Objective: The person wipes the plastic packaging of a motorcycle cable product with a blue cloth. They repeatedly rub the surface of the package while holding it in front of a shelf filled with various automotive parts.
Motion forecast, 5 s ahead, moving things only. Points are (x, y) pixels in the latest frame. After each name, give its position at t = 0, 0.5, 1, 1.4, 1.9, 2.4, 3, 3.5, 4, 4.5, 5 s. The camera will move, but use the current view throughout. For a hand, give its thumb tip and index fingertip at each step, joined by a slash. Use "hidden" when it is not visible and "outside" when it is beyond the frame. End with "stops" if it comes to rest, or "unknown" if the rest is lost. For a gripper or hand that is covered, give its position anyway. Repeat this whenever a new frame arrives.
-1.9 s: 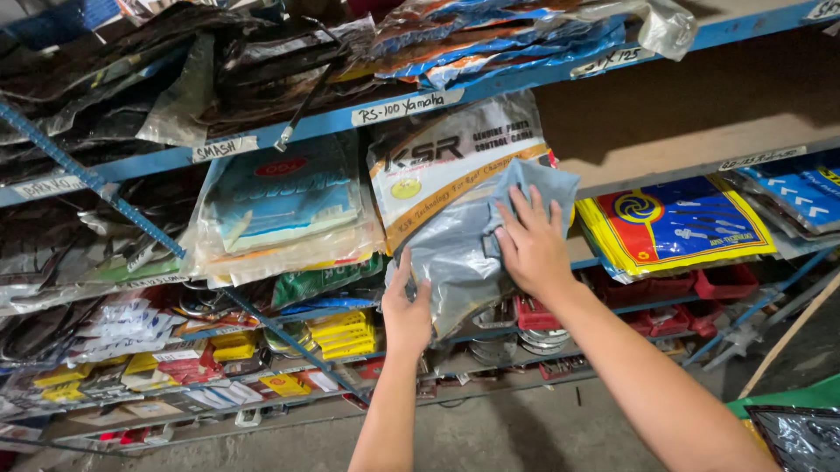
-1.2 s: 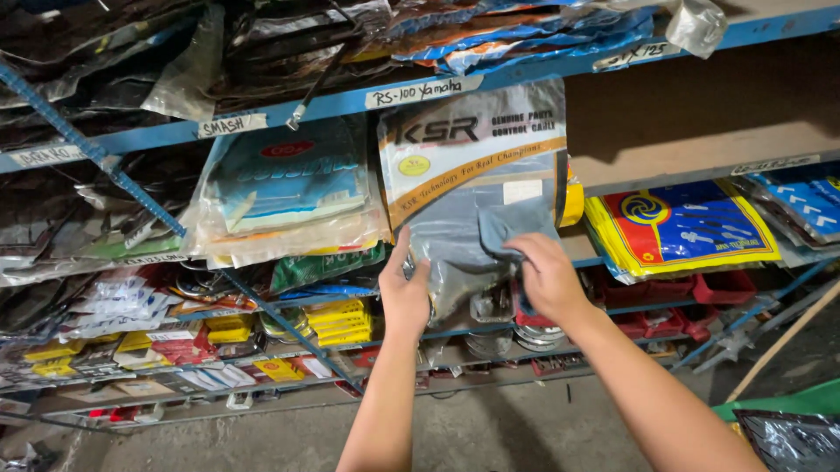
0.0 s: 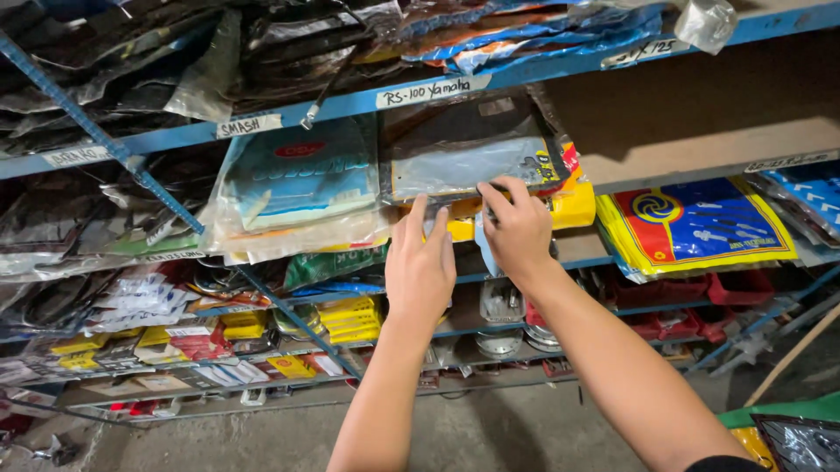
blue cloth: (487, 246) (489, 241) (644, 342) (771, 469) outside outside outside (632, 371) (470, 265) (438, 205) (426, 242)
silver KSR control cable package: (470, 151) (469, 143) (429, 72) stops
black GRS motorcycle cable package: (803, 448) (803, 448) (803, 448) (803, 448) outside outside outside (609, 230) (474, 197) (449, 197) (449, 196)
left hand: (445, 233)/(444, 209) (460, 226)/(449, 189) (644, 312)/(652, 275) (808, 437)/(814, 404) (794, 426)/(756, 412) (752, 405)/(735, 393) (751, 402)/(744, 409) (528, 269)/(524, 273) (423, 251)/(432, 245) (420, 272)/(421, 257) (421, 278)/(420, 263)
right hand: (488, 200)/(481, 186) (487, 202)/(478, 171) (658, 302)/(663, 283) (808, 447)/(823, 435) outside outside outside (660, 316)/(665, 288) (464, 192)/(464, 168) (437, 120)/(460, 111) (406, 248)/(409, 219)

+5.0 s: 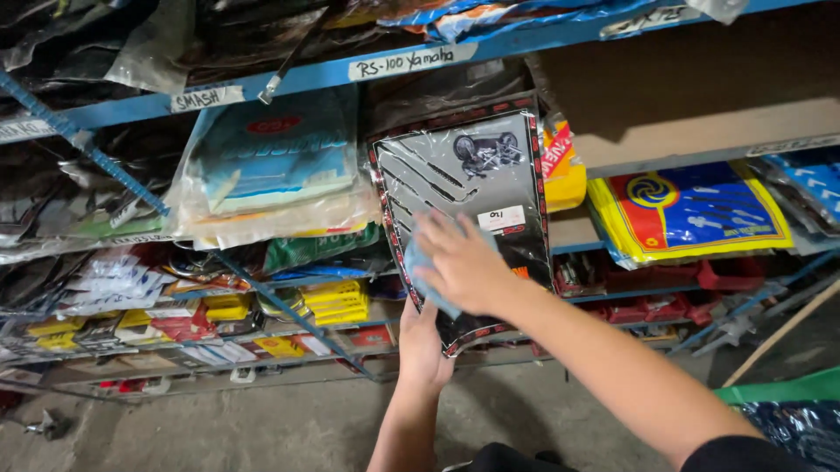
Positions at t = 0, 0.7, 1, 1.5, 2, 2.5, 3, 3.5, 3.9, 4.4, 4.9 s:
blue cloth: (436, 262) (480, 181) (477, 186) (439, 195) (395, 215) (472, 180) (425, 177) (464, 205) (491, 163) (485, 199) (492, 169)
black GRS motorcycle cable package: (462, 220) (475, 237) (477, 234) (475, 230) (478, 228) (475, 229) (480, 231) (480, 234) (487, 233) (480, 180) (488, 193)
left hand: (429, 295)/(428, 278) (423, 249)/(398, 224) (421, 239)/(406, 207) (419, 239)/(403, 209) (417, 253)/(417, 230) (416, 241)/(403, 214) (421, 244)/(410, 216) (422, 240)/(409, 215) (444, 264)/(412, 237) (422, 211)/(410, 199) (434, 236)/(446, 238)
right hand: (415, 269)/(418, 236) (470, 177)/(482, 144) (471, 178)/(481, 147) (432, 183)/(447, 152) (391, 204)/(388, 174) (473, 163)/(481, 131) (426, 182)/(426, 158) (451, 184)/(450, 153) (493, 151)/(506, 121) (440, 212)/(434, 179) (460, 163)/(467, 136)

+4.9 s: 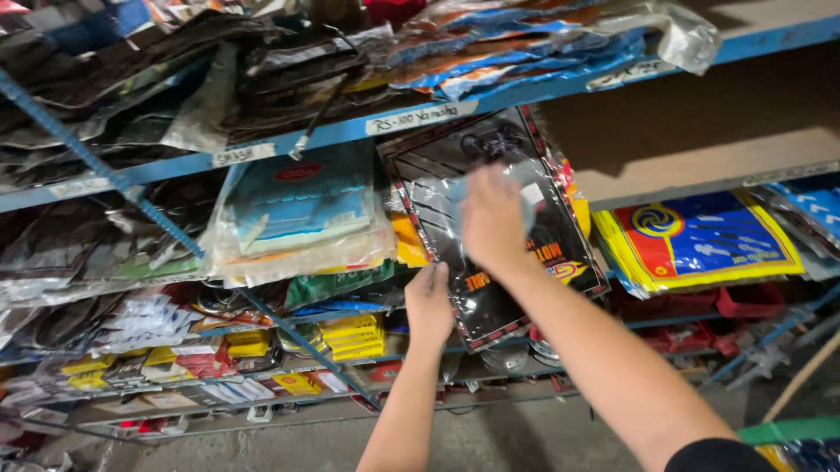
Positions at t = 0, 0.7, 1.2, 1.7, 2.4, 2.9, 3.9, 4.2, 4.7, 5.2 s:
blue cloth: (492, 203) (530, 181) (446, 242) (433, 284) (509, 212) (480, 232) (529, 258) (557, 275) (595, 298) (522, 226)
black GRS motorcycle cable package: (488, 226) (484, 222) (492, 203) (478, 212) (472, 206) (476, 204) (506, 240) (467, 300) (505, 298) (498, 228)
left hand: (440, 268)/(451, 269) (437, 264)/(450, 270) (442, 278)/(449, 271) (423, 272)/(426, 255) (422, 259)/(433, 257) (430, 260)/(438, 255) (424, 303)/(430, 277) (418, 286)/(429, 268) (483, 376)/(458, 347) (461, 304)/(422, 274)
right hand: (462, 198)/(467, 174) (522, 185)/(530, 162) (444, 230)/(442, 208) (434, 271)/(420, 243) (494, 243)/(464, 222) (458, 253)/(435, 230) (537, 253)/(515, 233) (514, 273)/(518, 257) (589, 242)/(579, 237) (530, 199)/(548, 187)

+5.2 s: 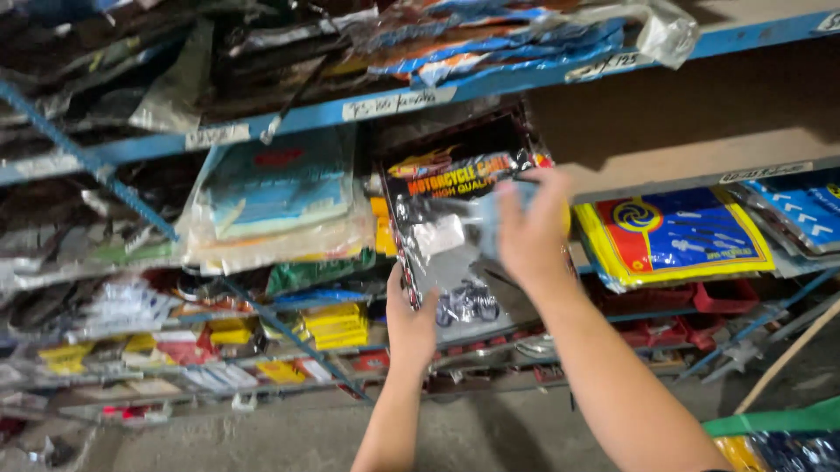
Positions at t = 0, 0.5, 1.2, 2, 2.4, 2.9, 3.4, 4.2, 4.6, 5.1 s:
blue cloth: (496, 223) (440, 244) (461, 182) (491, 155) (436, 193) (473, 228) (478, 221) (426, 214) (475, 207) (477, 209)
black GRS motorcycle cable package: (475, 226) (489, 231) (472, 230) (472, 234) (463, 241) (477, 249) (469, 246) (473, 249) (465, 244) (468, 243)
left hand: (436, 298)/(400, 269) (440, 263)/(425, 239) (422, 256)/(412, 223) (420, 253)/(409, 219) (420, 266)/(401, 229) (430, 283)/(419, 245) (425, 268)/(418, 238) (416, 269)/(419, 232) (421, 273)/(409, 220) (413, 289)/(407, 221)
right hand: (505, 197)/(522, 187) (442, 248)/(439, 222) (453, 193)/(453, 172) (474, 162)/(484, 145) (431, 203)/(429, 195) (423, 206)/(417, 182) (414, 213)/(411, 192) (423, 226)/(424, 203) (471, 212)/(473, 188) (471, 212)/(474, 188)

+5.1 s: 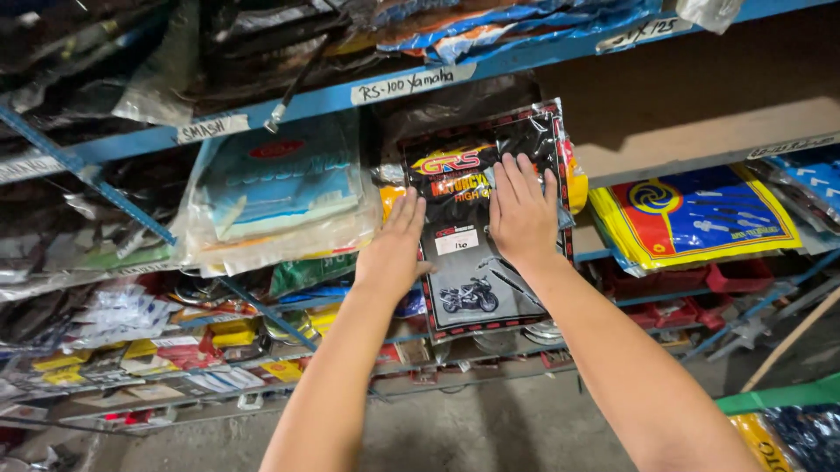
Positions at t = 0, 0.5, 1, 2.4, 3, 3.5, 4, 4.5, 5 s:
blue cloth: (499, 184) (506, 226) (478, 259) (544, 281) (450, 196) (482, 171) (507, 168) (493, 174) (481, 180)
left hand: (430, 271)/(421, 199) (430, 268)/(422, 196) (424, 256)/(430, 193) (419, 247)/(430, 192) (420, 244)/(422, 192) (425, 250)/(420, 189) (413, 238)/(419, 189) (413, 225)/(422, 193) (412, 227)/(421, 192)
right hand: (493, 186)/(495, 160) (453, 222)/(446, 193) (445, 251)/(449, 219) (556, 284)/(552, 267) (452, 220)/(444, 201) (474, 188)/(472, 174) (500, 198)/(496, 175) (479, 200)/(481, 182) (476, 196)/(472, 180)

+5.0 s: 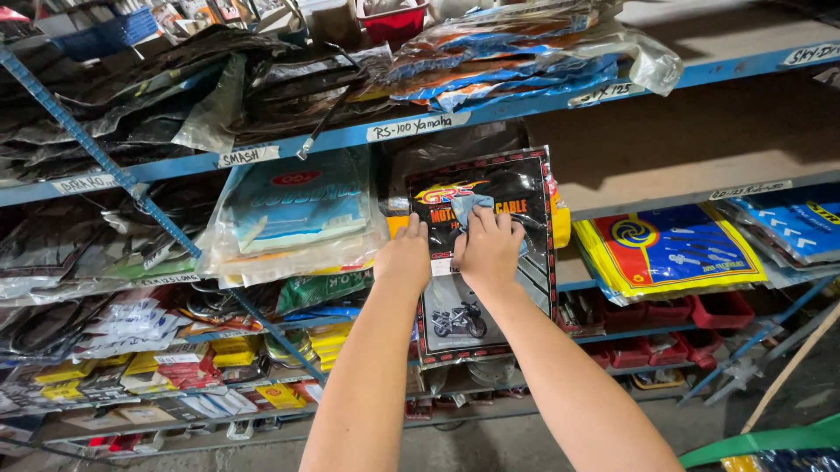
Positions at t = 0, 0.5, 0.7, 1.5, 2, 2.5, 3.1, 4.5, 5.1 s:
blue cloth: (475, 211) (495, 201) (461, 208) (449, 210) (499, 207) (496, 201) (493, 202) (511, 209) (507, 209)
left hand: (413, 253)/(423, 223) (415, 254)/(425, 225) (416, 253)/(424, 225) (415, 255)/(426, 225) (413, 253)/(424, 223) (418, 255)/(427, 223) (425, 292)/(428, 224) (418, 280)/(431, 225) (419, 282)/(430, 221)
right hand: (471, 224)/(468, 211) (481, 222)/(478, 198) (440, 235)/(442, 205) (432, 232)/(427, 215) (472, 218)/(475, 199) (475, 218)/(473, 200) (472, 219)/(473, 207) (486, 224)/(489, 219) (471, 221)/(490, 199)

